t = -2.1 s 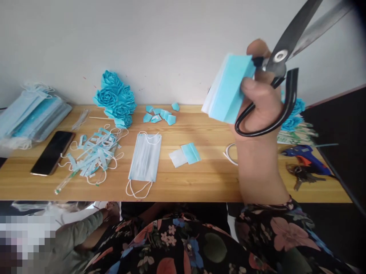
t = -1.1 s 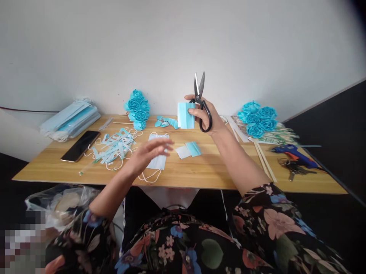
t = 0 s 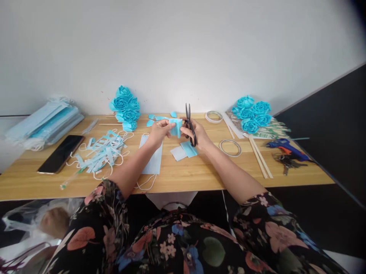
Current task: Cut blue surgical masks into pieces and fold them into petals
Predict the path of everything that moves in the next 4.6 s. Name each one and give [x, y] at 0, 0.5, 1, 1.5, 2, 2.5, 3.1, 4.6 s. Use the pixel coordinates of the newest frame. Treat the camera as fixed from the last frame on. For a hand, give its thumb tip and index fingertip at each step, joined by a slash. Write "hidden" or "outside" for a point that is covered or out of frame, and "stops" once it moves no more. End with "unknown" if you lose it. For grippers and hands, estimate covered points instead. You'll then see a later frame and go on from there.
black-handled scissors: [189, 126] [189, 128] [190, 129] [192, 125] [194, 126] [196, 123] [180, 133] [181, 135]
folded blue mask piece: [176, 127] [179, 129] [175, 127] [176, 128] [178, 133] [170, 122] [156, 118] [163, 120]
left hand: [178, 123]/[170, 128] [179, 127]/[173, 130] [174, 122]/[171, 126] [178, 126]/[177, 128] [181, 131]/[181, 131] [172, 123]/[171, 123] [159, 116]/[157, 118] [164, 119]/[164, 119]
right hand: [180, 128]/[181, 120] [178, 132]/[181, 123] [180, 133]/[182, 122] [182, 128]/[183, 120] [182, 128]/[186, 120] [187, 123]/[187, 119] [177, 128]/[171, 138] [179, 128]/[171, 138]

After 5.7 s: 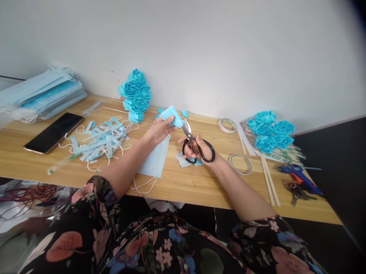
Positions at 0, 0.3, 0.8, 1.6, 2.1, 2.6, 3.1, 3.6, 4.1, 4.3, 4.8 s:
left hand: [177, 115]/[175, 117] [180, 118]/[179, 118] [182, 119]/[181, 120] [174, 114]/[173, 116] [173, 113]/[173, 116] [169, 112]/[171, 116] [171, 112]/[174, 117] [171, 112]/[175, 118] [172, 112]/[175, 117] [170, 112]/[174, 115] [169, 111]/[172, 114]
right hand: [195, 132]/[178, 143] [194, 132]/[177, 143] [194, 135]/[178, 144] [192, 134]/[179, 144] [190, 138]/[176, 147] [190, 138]/[177, 146] [190, 138]/[177, 147] [188, 140]/[176, 148] [191, 137]/[179, 145] stops

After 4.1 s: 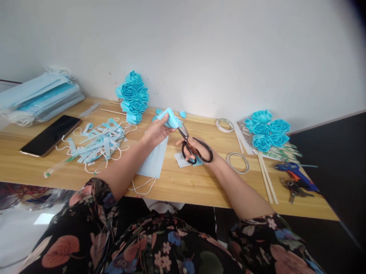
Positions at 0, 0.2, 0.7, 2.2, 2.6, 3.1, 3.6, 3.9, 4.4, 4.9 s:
black-handled scissors: [189, 142] [190, 142] [190, 141] [189, 141] [194, 139] [196, 137] [197, 138] [192, 141] stops
folded blue mask piece: [169, 118] [168, 117] [167, 117] [170, 118] [168, 118] [177, 124] [179, 127] [171, 119] stops
left hand: [170, 112]/[172, 117] [168, 112]/[171, 116] [167, 111]/[169, 115] [177, 119]/[174, 118] [172, 116]/[169, 118] [180, 120]/[181, 123] [182, 125]/[182, 126] [171, 115]/[172, 118] [168, 114]/[170, 117] [172, 115]/[174, 118]
right hand: [188, 137]/[177, 145] [190, 135]/[177, 144] [189, 137]/[178, 146] [188, 135]/[177, 144] [194, 130]/[182, 139] [185, 136]/[185, 134] [187, 136]/[188, 138] [186, 137]/[181, 143] [182, 141]/[178, 148] [183, 140]/[178, 147]

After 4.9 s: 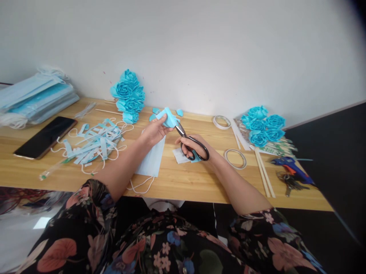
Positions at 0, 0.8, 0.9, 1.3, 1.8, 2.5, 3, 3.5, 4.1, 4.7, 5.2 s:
left hand: [168, 113]/[171, 117] [167, 113]/[169, 116] [166, 112]/[169, 116] [166, 111]/[168, 115] [173, 116]/[170, 116] [177, 121]/[175, 111] [175, 119]/[172, 112] [177, 121]/[175, 115] [178, 122]/[178, 119] stops
right hand: [180, 138]/[176, 145] [186, 130]/[176, 143] [187, 129]/[176, 143] [188, 128]/[177, 142] [187, 130]/[176, 143] [184, 133]/[176, 145] [185, 133]/[177, 144] [185, 133]/[177, 144] [185, 133]/[176, 144] [186, 130]/[178, 140] [187, 129]/[178, 140]

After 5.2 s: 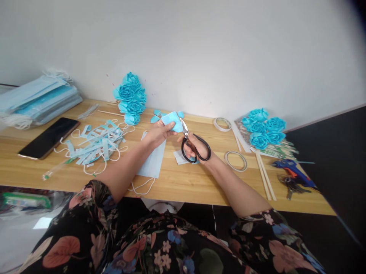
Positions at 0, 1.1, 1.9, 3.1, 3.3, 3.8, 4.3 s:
right hand: [188, 131]/[179, 142] [190, 133]/[176, 140] [189, 133]/[175, 130] [190, 135]/[175, 137] [190, 134]/[175, 135] [187, 135]/[176, 132] [190, 134]/[176, 139]

